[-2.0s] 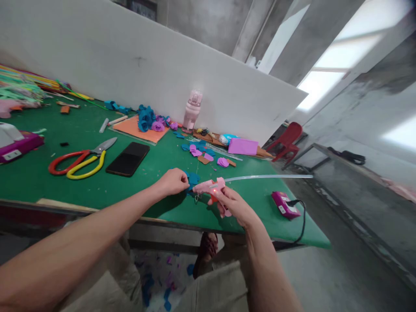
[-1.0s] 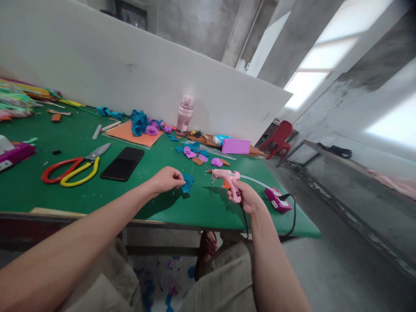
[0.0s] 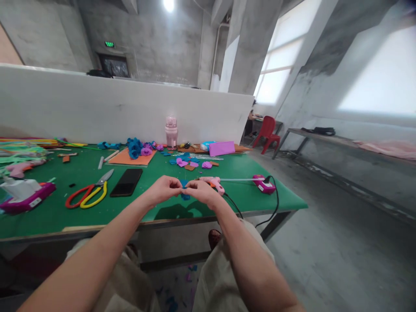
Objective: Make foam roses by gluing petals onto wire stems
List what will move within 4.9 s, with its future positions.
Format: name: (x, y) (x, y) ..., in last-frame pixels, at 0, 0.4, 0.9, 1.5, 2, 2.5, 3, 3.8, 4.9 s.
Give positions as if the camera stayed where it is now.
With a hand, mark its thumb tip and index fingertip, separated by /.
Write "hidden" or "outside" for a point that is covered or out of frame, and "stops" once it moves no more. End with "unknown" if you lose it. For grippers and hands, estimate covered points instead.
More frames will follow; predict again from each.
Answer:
wire stem with blue foam tip: hidden hidden hidden (164, 185) (167, 186) (182, 178) (191, 189) stops
blue foam petal: (184, 184) (185, 184) (192, 183) (193, 183) stops
left hand: (185, 190)/(181, 194) (186, 189)/(183, 193) (160, 195)/(158, 192) (155, 193)/(156, 193) (158, 193)/(159, 191) (183, 193)/(181, 191) (197, 198)/(193, 200) stops
right hand: (181, 191)/(185, 194) (186, 191)/(189, 194) (194, 183)/(195, 185) (195, 183)/(197, 186) (194, 185)/(195, 187) (197, 181)/(199, 183) stops

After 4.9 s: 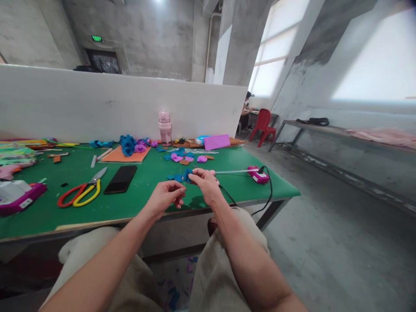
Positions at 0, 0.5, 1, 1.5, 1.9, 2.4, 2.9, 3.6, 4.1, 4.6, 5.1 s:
blue foam petal: (188, 173) (187, 174) (183, 172) (186, 171) (179, 176) (179, 176) (178, 176) stops
left hand: (189, 189)/(185, 192) (189, 189)/(185, 192) (187, 186)/(183, 189) (176, 177)/(175, 178) stops
right hand: (188, 175)/(189, 177) (187, 175)/(189, 176) (182, 181)/(184, 172) (183, 179)/(185, 170) (177, 184)/(180, 177) (177, 184)/(182, 176) (177, 184)/(182, 177) (176, 185)/(180, 180) (177, 182)/(179, 183) stops

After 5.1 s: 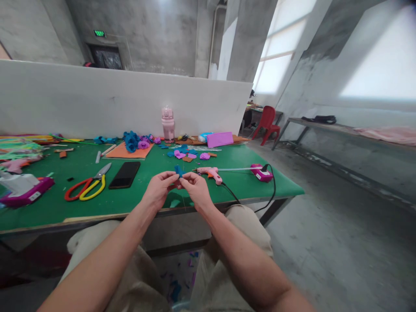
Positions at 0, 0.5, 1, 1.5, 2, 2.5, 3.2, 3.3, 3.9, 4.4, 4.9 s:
left hand: (181, 175)/(179, 177) (179, 174)/(179, 176) (179, 174)/(178, 174) (179, 173)/(175, 176) (180, 174)/(174, 178) (172, 168)/(178, 171) (181, 177)/(178, 179) (181, 177)/(176, 179) (180, 180)/(179, 174) stops
right hand: (179, 179)/(181, 180) (178, 180)/(180, 180) (177, 179)/(177, 181) (177, 180)/(177, 181) (175, 182)/(177, 183) (179, 181)/(179, 182) (177, 184)/(177, 185) stops

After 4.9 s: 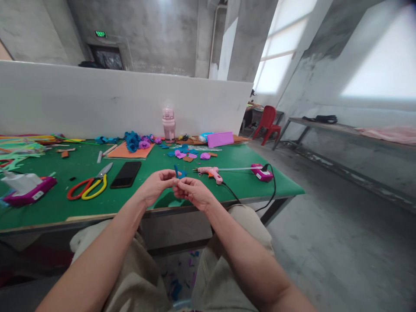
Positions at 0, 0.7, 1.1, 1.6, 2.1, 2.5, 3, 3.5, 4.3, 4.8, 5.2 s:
left hand: (181, 180)/(181, 175) (181, 179)/(178, 177) (180, 177)/(182, 178) (180, 179)/(181, 178) (181, 178)/(179, 180) (182, 178)/(179, 180) (179, 174)/(178, 177) (180, 176)/(176, 181) (190, 183)/(190, 184) (192, 191)/(191, 194) (191, 185)/(190, 194)
right hand: (178, 184)/(177, 185) (178, 184)/(176, 185) (180, 181)/(177, 183) (179, 182)/(178, 185) (178, 183)/(178, 185) (178, 182)/(179, 185) (177, 183)/(177, 185) (177, 184)/(177, 186) (181, 177)/(179, 176) (185, 175)/(184, 175) (184, 176)/(184, 172)

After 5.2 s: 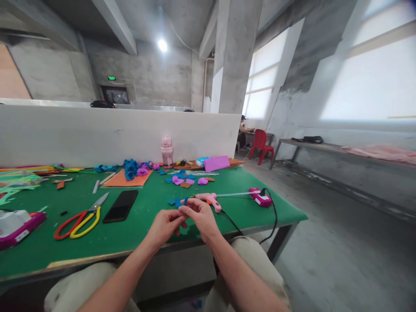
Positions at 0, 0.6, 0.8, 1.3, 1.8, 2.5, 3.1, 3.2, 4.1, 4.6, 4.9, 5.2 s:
wire stem with blue foam tip: (180, 211) (166, 186) (168, 191) (170, 193) (172, 191) (172, 200) (172, 205) (173, 206) (171, 198) (163, 197) (165, 198) (166, 191)
blue foam petal: (172, 203) (172, 203) (172, 203) (172, 203) (172, 203) (172, 203) (172, 203) (171, 207) (174, 197) (179, 189) (181, 190) (181, 192)
left hand: (189, 216)/(188, 227) (167, 194)/(166, 196) (170, 199)/(168, 200) (169, 200)/(169, 202) (175, 199)/(173, 201) (171, 207)/(171, 208) (171, 209)/(174, 207) (171, 210)/(173, 212) (173, 205)/(171, 209) (176, 199)/(177, 200) (178, 199)/(178, 201) (177, 191)/(179, 199)
right hand: (182, 207)/(182, 202) (210, 176)/(211, 183) (208, 178)/(209, 186) (186, 192)/(186, 199) (178, 199)/(180, 200) (184, 201)/(184, 203) (185, 198)/(184, 200) (185, 198)/(184, 200) (188, 195)/(187, 198) (180, 204)/(176, 195) (181, 201)/(179, 196) (185, 203)/(185, 199)

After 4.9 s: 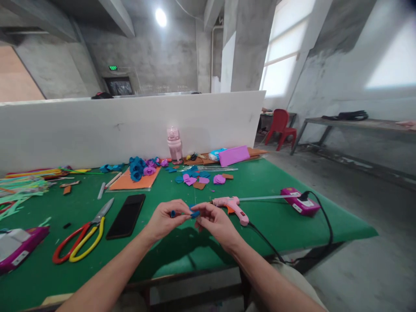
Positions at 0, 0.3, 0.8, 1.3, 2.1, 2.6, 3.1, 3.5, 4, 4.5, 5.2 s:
pink hot glue gun: (231, 205) (231, 205) (231, 205) (231, 206) (217, 213) (204, 221) (201, 222) (201, 222) (201, 223) (202, 222) (204, 221)
wire stem with blue foam tip: (173, 213) (174, 202) (181, 200) (189, 213) hidden hidden hidden hidden hidden hidden hidden
blue foam petal: (195, 214) (195, 211) (192, 222) (187, 235) stops
left hand: (191, 216)/(191, 216) (189, 203)/(192, 210) (193, 214)/(190, 217) (190, 227)/(188, 230) (185, 228)/(185, 229) stops
right hand: (195, 217)/(192, 210) (200, 216)/(199, 210) (193, 222)/(196, 221) (237, 208)/(246, 214) (223, 215)/(219, 220) (210, 228)/(210, 229) (208, 231)/(205, 231) (208, 232)/(205, 229) (207, 232)/(205, 231) (208, 231)/(207, 233) (210, 229)/(209, 228)

